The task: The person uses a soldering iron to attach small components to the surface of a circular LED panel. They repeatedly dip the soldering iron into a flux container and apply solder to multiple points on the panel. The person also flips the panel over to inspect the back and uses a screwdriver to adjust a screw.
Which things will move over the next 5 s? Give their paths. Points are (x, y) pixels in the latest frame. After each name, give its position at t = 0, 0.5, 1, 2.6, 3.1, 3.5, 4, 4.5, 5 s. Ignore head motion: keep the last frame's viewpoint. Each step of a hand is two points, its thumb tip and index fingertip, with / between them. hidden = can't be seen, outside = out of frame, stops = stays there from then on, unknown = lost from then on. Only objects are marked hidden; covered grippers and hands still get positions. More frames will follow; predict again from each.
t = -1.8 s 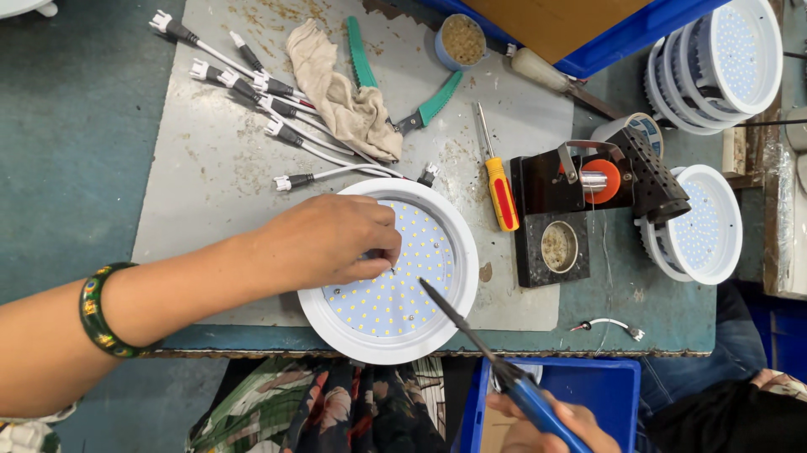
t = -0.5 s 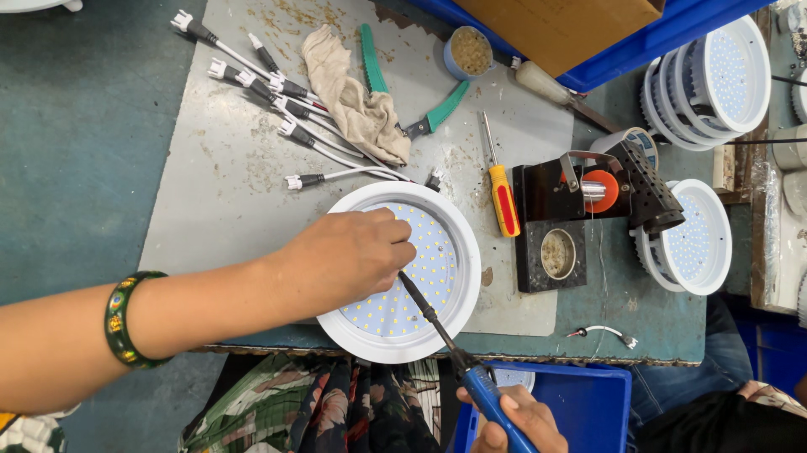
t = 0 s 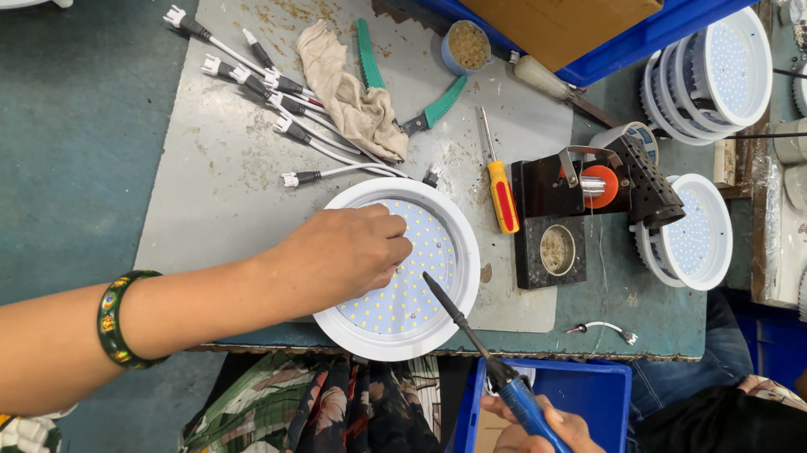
blue-handled soldering iron: (502, 374) (647, 404) (720, 306) (677, 259) stops
round white LED panel: (395, 269) (399, 285) (394, 271) hidden hidden hidden hidden hidden hidden
round white LED panel: hidden hidden hidden outside (135, 2) (292, 139) (409, 240) (421, 254) (408, 265)
short white wire with connector: (338, 170) (338, 170) (338, 170) (338, 170) (338, 170) (338, 170) (338, 170) (331, 184) (315, 192)
left hand: (387, 275)/(388, 261) (353, 345)/(420, 260) (331, 333)/(375, 334) outside unknown
right hand: (553, 404)/(505, 406) outside/(649, 416) (721, 320)/(718, 305) outside outside outside (435, 439)/(440, 402) (429, 425)/(430, 388) (495, 348)/(499, 339)

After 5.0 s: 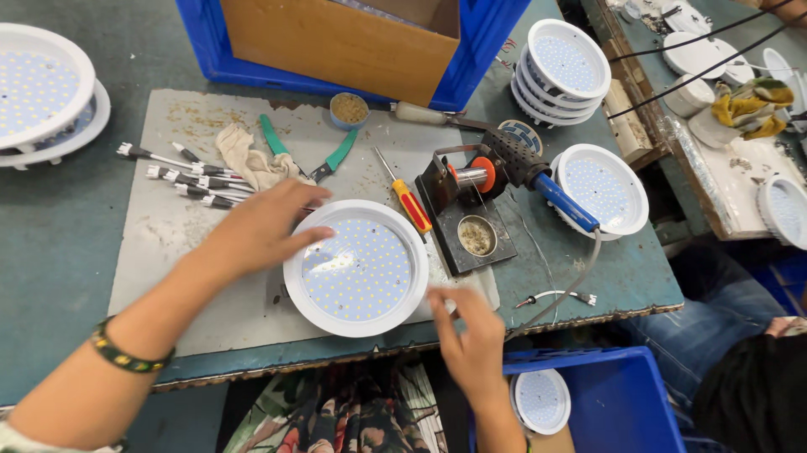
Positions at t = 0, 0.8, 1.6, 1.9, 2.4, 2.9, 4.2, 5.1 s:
round white LED panel: (356, 268) (363, 227) (329, 211) (345, 223) (374, 266) (384, 282) (358, 298) (355, 305)
yellow and red screwdriver: (405, 196) (418, 185) (376, 266) (387, 274) hidden hidden (431, 337) (432, 342)
left hand: (327, 232)/(326, 192) (323, 263)/(334, 227) (305, 218)/(307, 191) (321, 254)/(320, 226) (329, 301)/(342, 284) (335, 307)/(351, 294) (328, 293)/(333, 282) (327, 300)/(322, 292)
right hand: (434, 301)/(435, 293) (411, 163)/(416, 162) (378, 279)/(374, 254) (392, 294)/(387, 271) (410, 325)/(420, 295) (412, 324)/(426, 290) (408, 331)/(405, 326) (411, 337)/(410, 325)

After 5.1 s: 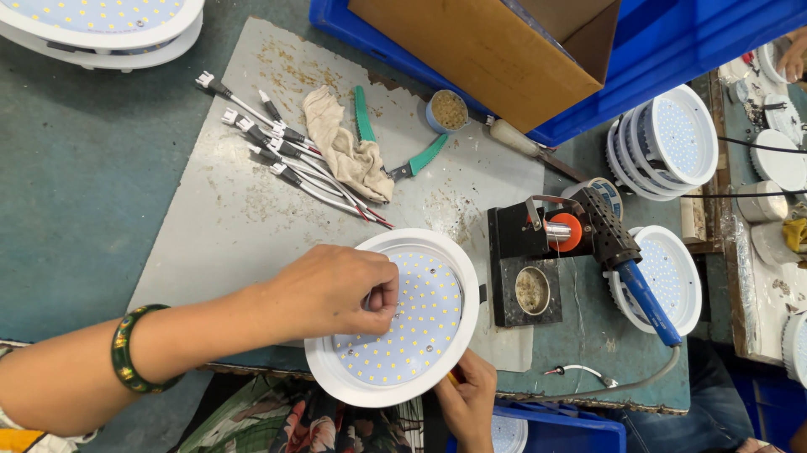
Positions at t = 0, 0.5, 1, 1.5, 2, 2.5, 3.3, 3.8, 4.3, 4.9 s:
left hand: (382, 322)/(377, 309) (381, 325)/(375, 311) (384, 297)/(387, 290) (380, 324)/(379, 312) (380, 331)/(380, 321) (378, 314)/(375, 305) (384, 327)/(376, 307) (386, 321)/(376, 308) (379, 326)/(379, 315) (389, 330)/(383, 313)
right hand: (434, 363)/(434, 349) (433, 364)/(435, 352) (433, 362)/(432, 352) (430, 365)/(434, 350) (430, 367)/(435, 350) (429, 370)/(436, 350) (424, 361)/(438, 345) (433, 371)/(446, 351) (435, 373)/(451, 355) (443, 370)/(460, 355)

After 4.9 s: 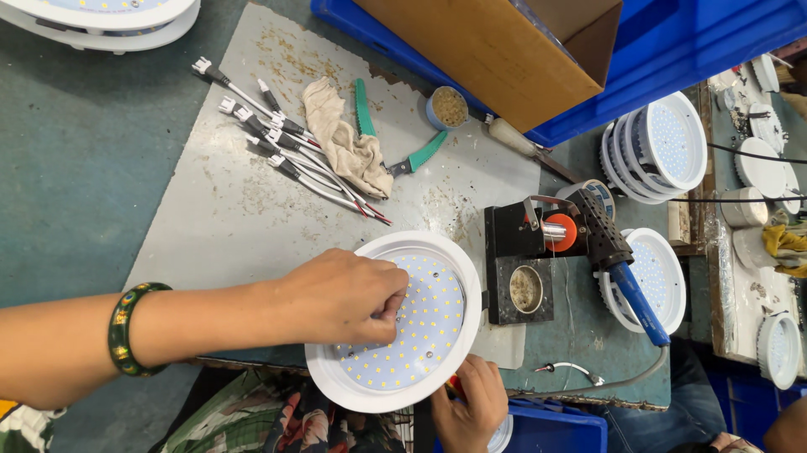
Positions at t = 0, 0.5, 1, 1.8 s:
round white LED panel: (393, 321) (401, 326) (416, 328) (426, 314)
left hand: (384, 330)/(378, 312) (381, 336)/(389, 317) (398, 339)/(406, 312) (405, 346)/(439, 302)
right hand: (433, 369)/(451, 355) (441, 374)/(450, 361) (441, 381)/(443, 364) (453, 355)/(470, 342)

